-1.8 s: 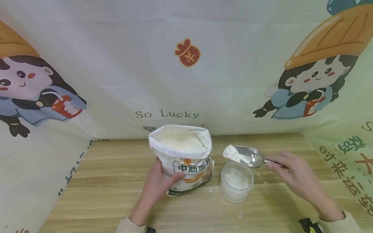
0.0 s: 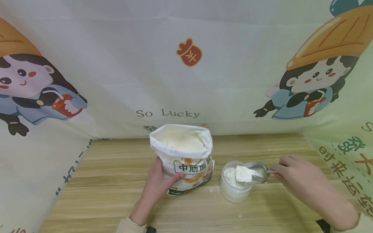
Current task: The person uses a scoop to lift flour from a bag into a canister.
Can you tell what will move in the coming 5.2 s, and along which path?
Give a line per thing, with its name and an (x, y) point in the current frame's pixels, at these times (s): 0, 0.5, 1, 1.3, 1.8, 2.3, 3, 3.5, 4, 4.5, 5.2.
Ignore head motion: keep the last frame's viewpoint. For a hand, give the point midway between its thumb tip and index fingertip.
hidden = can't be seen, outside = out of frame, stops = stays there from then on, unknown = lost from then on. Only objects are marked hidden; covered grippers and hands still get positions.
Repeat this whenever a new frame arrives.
metal flour scoop: (259, 173) (255, 172) (256, 168) (256, 166) (258, 161) (244, 145) (215, 139) (208, 140) (206, 143) (200, 143) (194, 143)
right hand: (259, 170) (257, 169) (259, 163) (262, 161) (264, 159) (252, 149) (225, 140) (214, 140) (216, 139) (208, 142) (200, 142)

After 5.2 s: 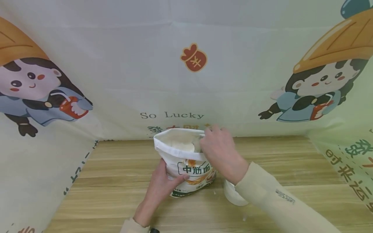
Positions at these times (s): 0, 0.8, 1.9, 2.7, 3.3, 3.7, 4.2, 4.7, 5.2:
metal flour scoop: (198, 145) (197, 147) (198, 144) (208, 140) (219, 143) (234, 144) (248, 154) (259, 164) (264, 172)
right hand: (203, 144) (199, 145) (203, 143) (215, 142) (224, 146) (239, 149) (252, 158) (262, 164) (266, 170)

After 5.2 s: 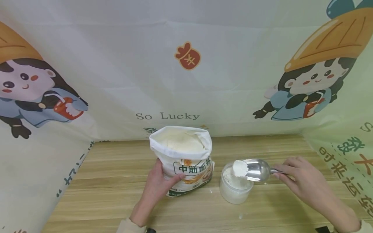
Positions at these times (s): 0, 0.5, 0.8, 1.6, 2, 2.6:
metal flour scoop: (259, 170) (256, 175) (255, 175) (259, 170) (264, 164) (269, 168)
right hand: (260, 168) (260, 171) (260, 171) (263, 168) (267, 167) (270, 169)

